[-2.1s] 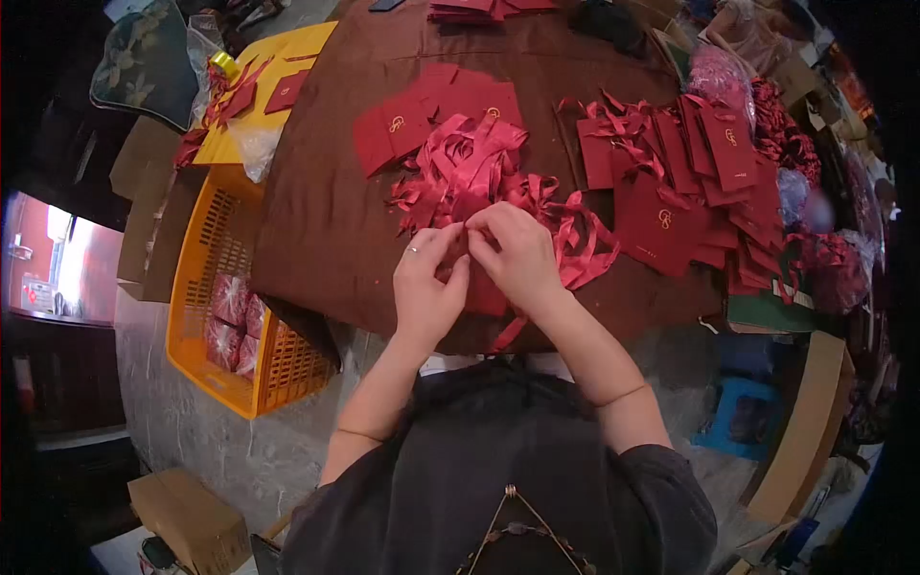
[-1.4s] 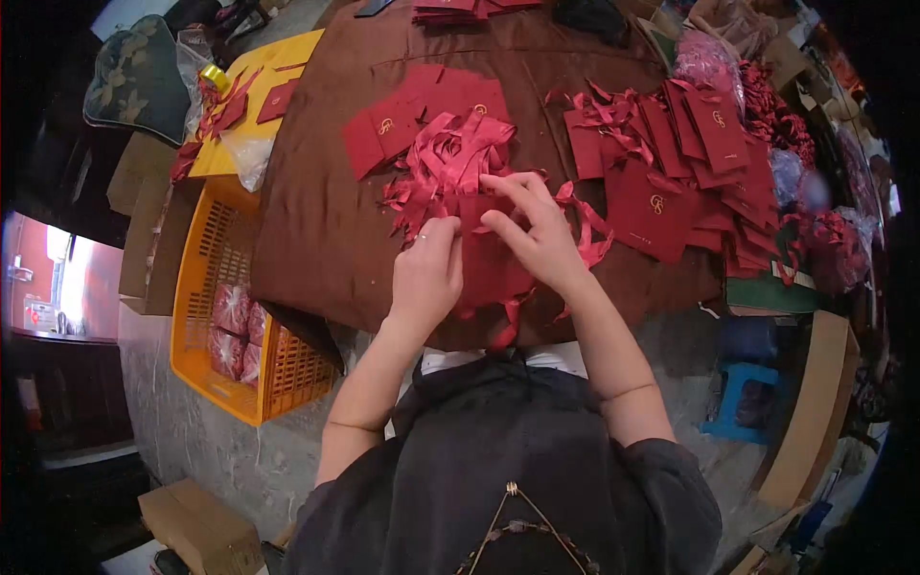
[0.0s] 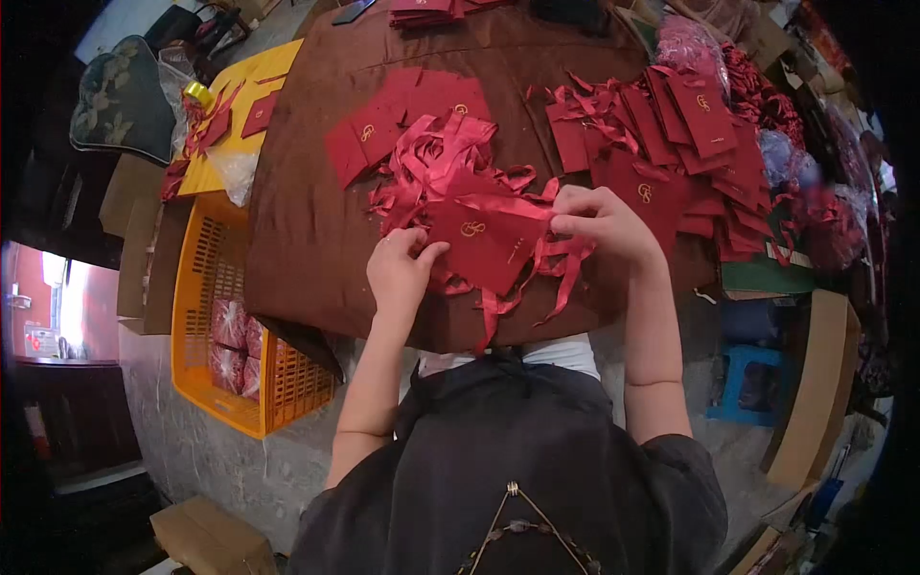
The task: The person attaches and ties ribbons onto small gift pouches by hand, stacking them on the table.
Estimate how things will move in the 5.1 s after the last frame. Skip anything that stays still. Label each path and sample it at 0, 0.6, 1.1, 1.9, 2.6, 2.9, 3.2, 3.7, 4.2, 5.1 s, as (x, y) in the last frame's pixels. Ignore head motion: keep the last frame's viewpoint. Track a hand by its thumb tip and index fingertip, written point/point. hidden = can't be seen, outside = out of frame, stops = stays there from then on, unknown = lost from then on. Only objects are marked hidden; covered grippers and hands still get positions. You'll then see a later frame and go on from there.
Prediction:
red gift pouch with gold logo: (484, 239) (496, 210) (497, 214) (527, 247) (640, 203) (635, 213) stops
red gift pouch with gold logo: (361, 142) (361, 142) (361, 142) (361, 142) (361, 142) (361, 142) (361, 142) (361, 142) (358, 147) (409, 257)
red satin ribbon: (503, 206) (478, 218) (472, 233) (511, 235) hidden hidden hidden hidden hidden hidden
red satin ribbon: hidden hidden hidden hidden hidden hidden hidden (531, 219) (534, 215) (439, 212)
left hand: (438, 244)/(419, 239) (446, 249)/(444, 242) (454, 253)/(453, 241) (462, 281)/(472, 267) (457, 234)/(455, 216) (458, 255)/(458, 245) (511, 281)/(516, 268) (424, 213)/(423, 207) (373, 121)/(365, 93) (386, 244)/(359, 212)
right hand: (553, 220)/(553, 227) (469, 240)/(471, 227) (476, 252)/(476, 241) (535, 261)/(529, 181) (661, 213)/(665, 208) (650, 227)/(673, 231) (648, 233)/(678, 227) (531, 200)/(534, 190) (536, 198)/(538, 191) (430, 235)/(436, 226)

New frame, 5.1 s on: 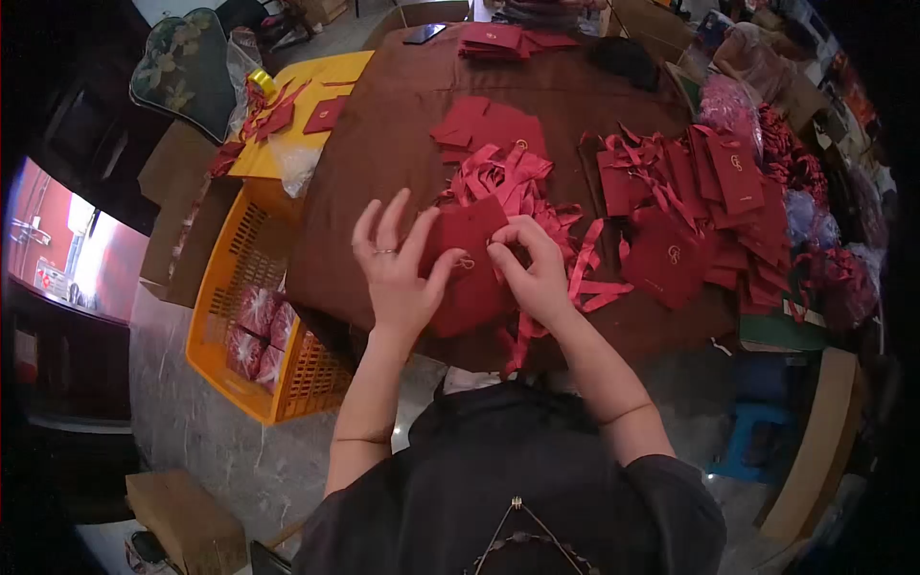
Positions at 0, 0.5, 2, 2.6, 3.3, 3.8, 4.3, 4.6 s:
red gift pouch with gold logo: (469, 267) (515, 283) (541, 280) (539, 269) (535, 267) (527, 263) stops
red satin ribbon: (503, 230) (550, 236) (497, 241) (523, 253) (516, 255) (507, 257) (505, 261) (502, 265)
left hand: (452, 251)/(436, 216) (499, 263)/(486, 241) (450, 246)/(453, 243) (496, 268)/(484, 257) (491, 262)/(479, 259) (483, 261)/(472, 257) (474, 259)/(471, 247) (473, 262)/(469, 253)
right hand: (492, 249)/(499, 243) (547, 260)/(555, 253) (565, 235)/(567, 232) (794, 399)/(748, 406) (719, 384)/(695, 383) (636, 372)/(633, 375) (522, 347)/(494, 332) (512, 340)/(504, 332)

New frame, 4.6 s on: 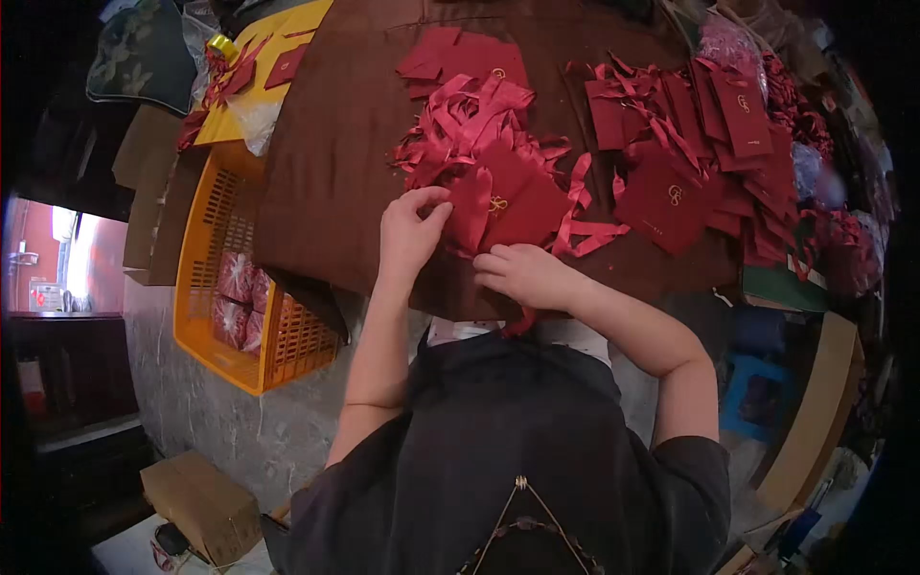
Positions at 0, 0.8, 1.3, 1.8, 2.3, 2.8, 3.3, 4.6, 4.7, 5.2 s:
red gift pouch with gold logo: (506, 203) (515, 184) (517, 190) (510, 209) (531, 153) (525, 148) (462, 176) (531, 206) (533, 220) (538, 232)
red satin ribbon: (479, 206) (474, 189) (475, 188) (502, 201) hidden hidden hidden hidden hidden hidden
red satin ribbon: hidden hidden hidden hidden hidden hidden (562, 159) (517, 175) (520, 179) (532, 191)
left hand: (445, 204)/(441, 195) (470, 223)/(470, 211) (471, 243)/(474, 227) (472, 236)/(471, 231) (442, 167)/(417, 129) (465, 135)/(448, 122) (411, 165)/(400, 151) (503, 221)/(508, 196) (497, 215)/(502, 195) (495, 214)/(501, 205)
right hand: (494, 290)/(485, 281) (488, 233)/(497, 229) (502, 244)/(507, 235) (550, 231)/(530, 204) (557, 165)/(571, 139) (595, 114)/(598, 91) (575, 152)/(588, 152) (523, 205)/(523, 194) (524, 208)/(526, 198) (541, 189)/(545, 182)

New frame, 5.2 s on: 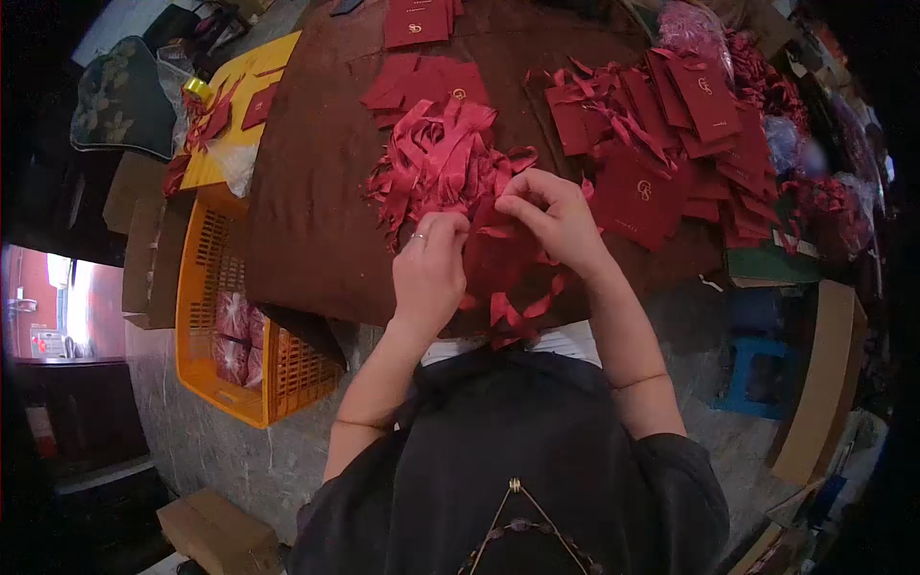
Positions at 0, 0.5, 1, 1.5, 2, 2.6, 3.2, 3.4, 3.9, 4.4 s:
red gift pouch with gold logo: (503, 247) (510, 226) (503, 223) (516, 215) (519, 210) (522, 216) (545, 275) (567, 270) (636, 190) (629, 193)
pile of red satin ribbons: (436, 164) (436, 164) (436, 164) (436, 164) (436, 164) (436, 164) (436, 164) (436, 164) (436, 164) (503, 189)
red satin ribbon: (493, 208) (489, 189) (498, 212) (512, 208) (519, 200) (516, 201) (543, 272) (534, 268) (660, 147) (647, 152)
left hand: (460, 235)/(463, 226) (453, 235)/(442, 215) (463, 239)/(447, 227) (457, 232)/(453, 221) (469, 240)/(466, 226) (470, 244)/(477, 229) (477, 289)/(496, 276) (435, 277)/(440, 269) (468, 251)/(462, 221) (555, 284)/(562, 257)
right hand: (501, 205)/(506, 198) (522, 166)/(524, 169) (508, 179)/(512, 171) (495, 270)/(491, 259) (490, 246)/(493, 238) (499, 252)/(501, 243) (532, 207)/(528, 201) (576, 203)/(572, 221) (673, 208)/(671, 203) (657, 209)/(674, 206)

